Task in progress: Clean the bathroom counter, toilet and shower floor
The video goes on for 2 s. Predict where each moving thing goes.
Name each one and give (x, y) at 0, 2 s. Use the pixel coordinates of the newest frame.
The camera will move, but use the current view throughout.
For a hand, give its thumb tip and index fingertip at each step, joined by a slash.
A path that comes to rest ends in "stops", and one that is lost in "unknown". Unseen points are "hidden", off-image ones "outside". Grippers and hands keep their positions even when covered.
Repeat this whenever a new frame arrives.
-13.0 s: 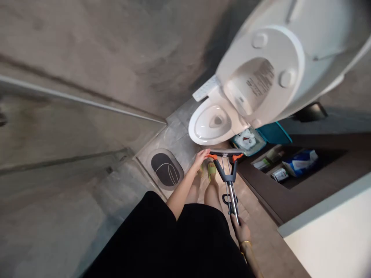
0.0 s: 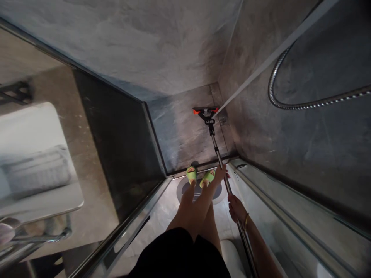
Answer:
long-handled sponge mop with orange and black head: (220, 162) (211, 140)
left hand: (227, 160)/(226, 161) (213, 138)/(208, 136)
right hand: (228, 193)/(229, 202) (211, 149)/(210, 157)

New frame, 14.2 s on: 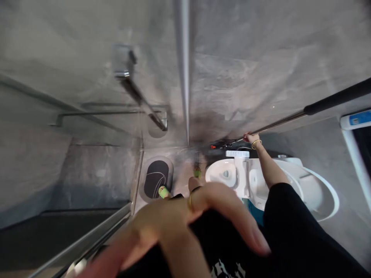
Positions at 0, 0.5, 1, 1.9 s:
long-handled sponge mop with orange and black head: (258, 131) hidden hidden (329, 190)

